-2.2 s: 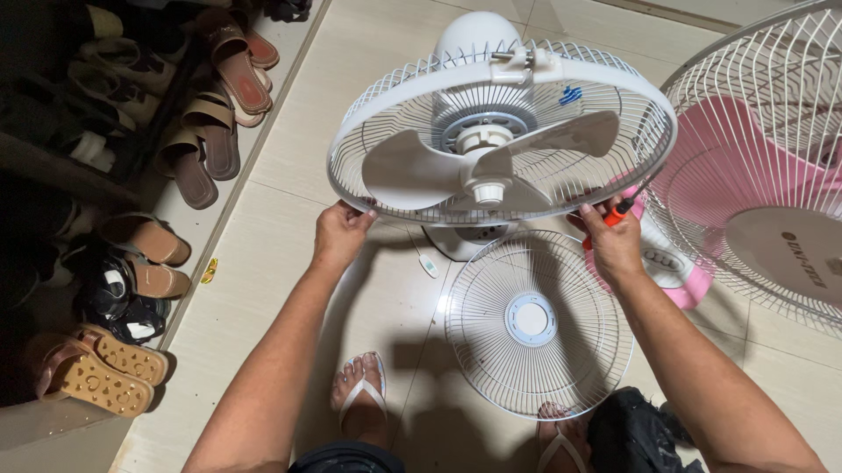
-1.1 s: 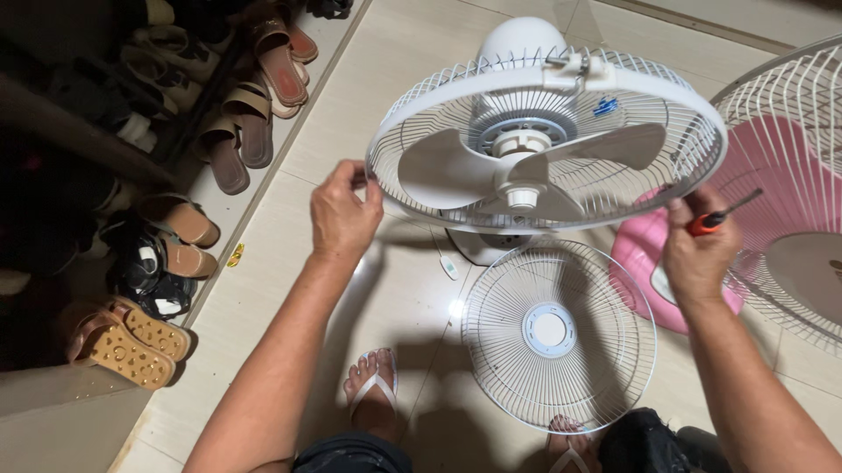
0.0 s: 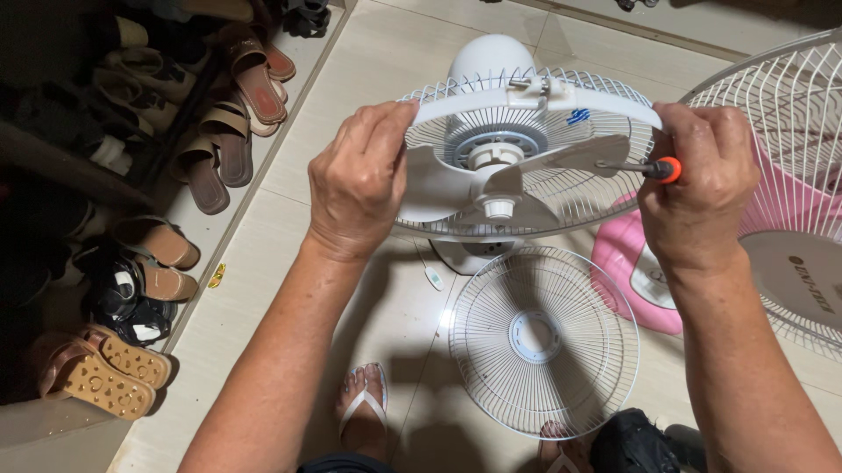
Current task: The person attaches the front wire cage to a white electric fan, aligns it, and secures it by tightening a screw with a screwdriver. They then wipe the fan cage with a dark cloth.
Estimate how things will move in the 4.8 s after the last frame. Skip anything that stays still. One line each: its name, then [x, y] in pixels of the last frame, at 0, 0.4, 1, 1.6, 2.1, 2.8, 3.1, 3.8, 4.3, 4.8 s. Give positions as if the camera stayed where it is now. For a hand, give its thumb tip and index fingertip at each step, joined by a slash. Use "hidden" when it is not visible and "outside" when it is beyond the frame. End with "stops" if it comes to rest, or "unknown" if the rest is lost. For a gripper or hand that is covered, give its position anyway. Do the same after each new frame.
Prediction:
orange-handled screwdriver: [659, 169] [655, 169] [682, 182] [643, 216] [632, 226] [598, 234] [581, 239] [557, 241] [574, 252] [645, 298]
left hand: [395, 134]/[407, 102] [397, 130]/[413, 104] [377, 147]/[374, 118] [357, 200]/[353, 198] [376, 212]/[368, 212] [386, 220]/[385, 225] [392, 219]/[393, 229] [407, 226]/[407, 227] [395, 225]/[381, 206] [363, 211]/[355, 199]
right hand: [674, 132]/[666, 116] [677, 139]/[666, 124] [668, 157]/[677, 129] [617, 209]/[622, 205] [602, 219]/[603, 214] [567, 227]/[567, 228] [553, 230]/[550, 231] [531, 233]/[529, 227] [546, 237]/[542, 235] [621, 297]/[628, 299]

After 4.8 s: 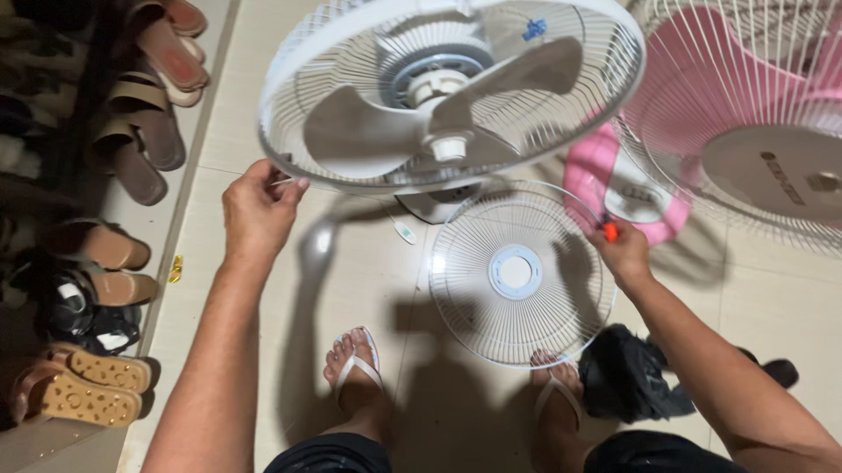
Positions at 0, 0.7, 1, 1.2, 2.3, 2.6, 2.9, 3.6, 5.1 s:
round white wire front cage: [518, 273] [518, 273] [525, 286] [536, 294] [477, 172] [469, 184] [471, 159] [473, 134] [469, 128]
orange-handled screwdriver: [609, 229] [632, 277] [642, 299] [642, 299] hidden hidden hidden hidden hidden
left hand: [301, 180]/[290, 168] [358, 241]/[348, 220] [357, 257]/[350, 230] [351, 246]/[341, 223] [247, 165]/[293, 175] [259, 155]/[289, 154] [239, 140]/[277, 144] [246, 110]/[259, 105] [266, 112]/[275, 86]
right hand: [589, 230]/[597, 231] [609, 305]/[593, 282] [607, 340]/[585, 323] [622, 340]/[614, 336] [660, 121]/[631, 114] [620, 162]/[597, 152] [633, 127]/[613, 104] [639, 126]/[617, 109] [627, 128]/[609, 114]

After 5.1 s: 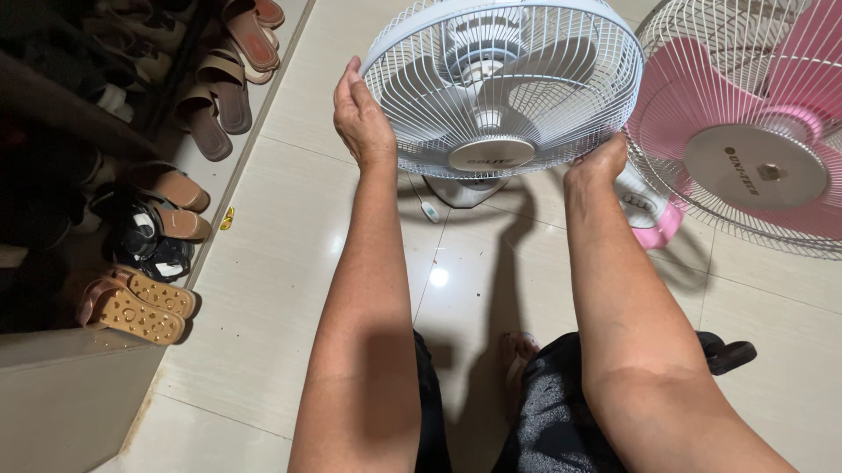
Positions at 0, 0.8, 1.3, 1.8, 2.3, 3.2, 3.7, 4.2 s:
left hand: [351, 75]/[357, 61] [345, 62]/[352, 51] [441, 68]/[386, 22] [450, 71]/[403, 28] [449, 78]/[416, 34] [476, 105]/[426, 28] [479, 106]/[430, 26] [455, 107]/[424, 30]
right hand: [621, 135]/[608, 124] [611, 129]/[596, 130] [626, 118]/[600, 116] [643, 80]/[630, 61] [635, 72]/[627, 68] [608, 46]/[610, 31] [571, 36]/[576, 25] [615, 93]/[604, 90]

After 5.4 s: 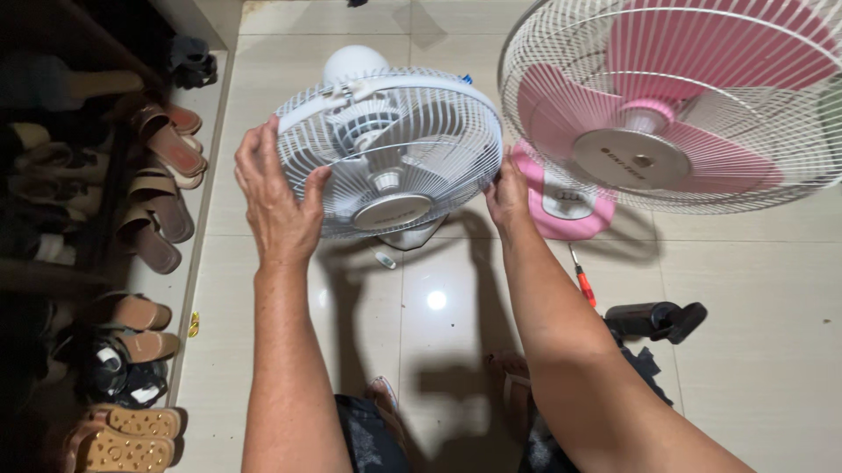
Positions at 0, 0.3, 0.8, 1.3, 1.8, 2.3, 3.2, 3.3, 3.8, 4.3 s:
white electric fan: [375, 145] [379, 144] [377, 145] [380, 144] [375, 142] [373, 143] [391, 152] [392, 151] [392, 153] [396, 141]
round white wire front cage: [391, 171] [396, 175] [395, 175] [397, 172] [394, 172] [398, 168] [414, 175] [414, 174] [414, 176] [427, 159]
left hand: [334, 169]/[275, 118] [341, 167]/[273, 117] [339, 173]/[276, 118] [344, 168]/[271, 115] [342, 170]/[268, 118] [321, 178]/[264, 132] [273, 226]/[271, 211] [275, 226]/[273, 212] [279, 224]/[264, 181] [369, 214]/[292, 129]
right hand: [506, 149]/[492, 146] [494, 162]/[475, 148] [481, 155]/[465, 131] [449, 191]/[429, 167] [432, 189]/[408, 166] [422, 194]/[395, 172] [353, 203]/[339, 194] [376, 205]/[356, 188] [435, 209]/[419, 193] [467, 173]/[444, 153]

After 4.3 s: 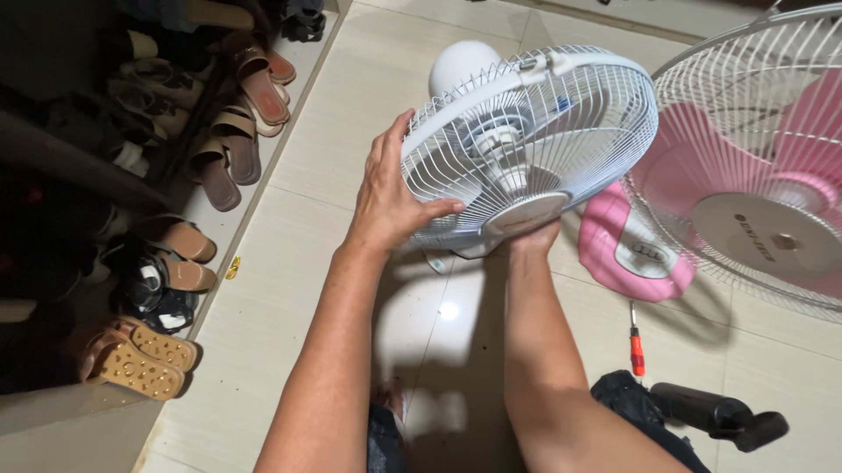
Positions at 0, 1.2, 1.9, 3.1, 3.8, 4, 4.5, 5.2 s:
white electric fan: [497, 142] [511, 186] [509, 176] [500, 200] stops
round white wire front cage: [526, 168] [517, 223] [518, 209] [506, 241] stops
orange-handled screwdriver: [635, 342] hidden [626, 332] [742, 238] [661, 158] [656, 148] [653, 139] [643, 141]
left hand: [463, 216]/[406, 109] [496, 240]/[501, 114] [497, 240]/[496, 114] [547, 175]/[539, 147] [541, 169]/[530, 138] [540, 172]/[533, 143] [541, 176]/[529, 146] [540, 171]/[521, 145]
right hand: [555, 190]/[535, 163] [548, 271]/[552, 274] [603, 338]/[628, 340] [733, 262]/[754, 255] [659, 170]/[673, 150] [663, 161]/[676, 137] [662, 154]/[676, 122] [661, 156]/[667, 122]

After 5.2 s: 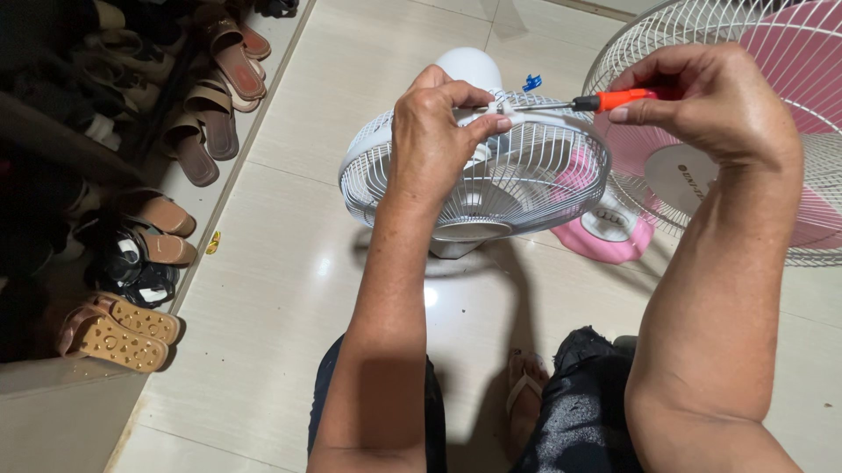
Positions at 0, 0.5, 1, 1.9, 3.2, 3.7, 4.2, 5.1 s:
orange-handled screwdriver: [601, 101] [598, 108] [594, 111] [601, 92] [588, 114] [578, 131] [600, 87] [585, 105]
left hand: [509, 123]/[492, 99] [507, 126]/[491, 103] [489, 126]/[479, 107] [489, 129]/[477, 104] [512, 130]/[496, 101] [503, 130]/[488, 104] [489, 122]/[484, 97] [497, 126]/[482, 90]
right hand: [617, 113]/[622, 82] [616, 105]/[612, 98] [610, 123]/[608, 98] [617, 103]/[616, 87] [610, 124]/[608, 102] [605, 106]/[595, 120] [646, 80]/[659, 60] [610, 112]/[617, 90]

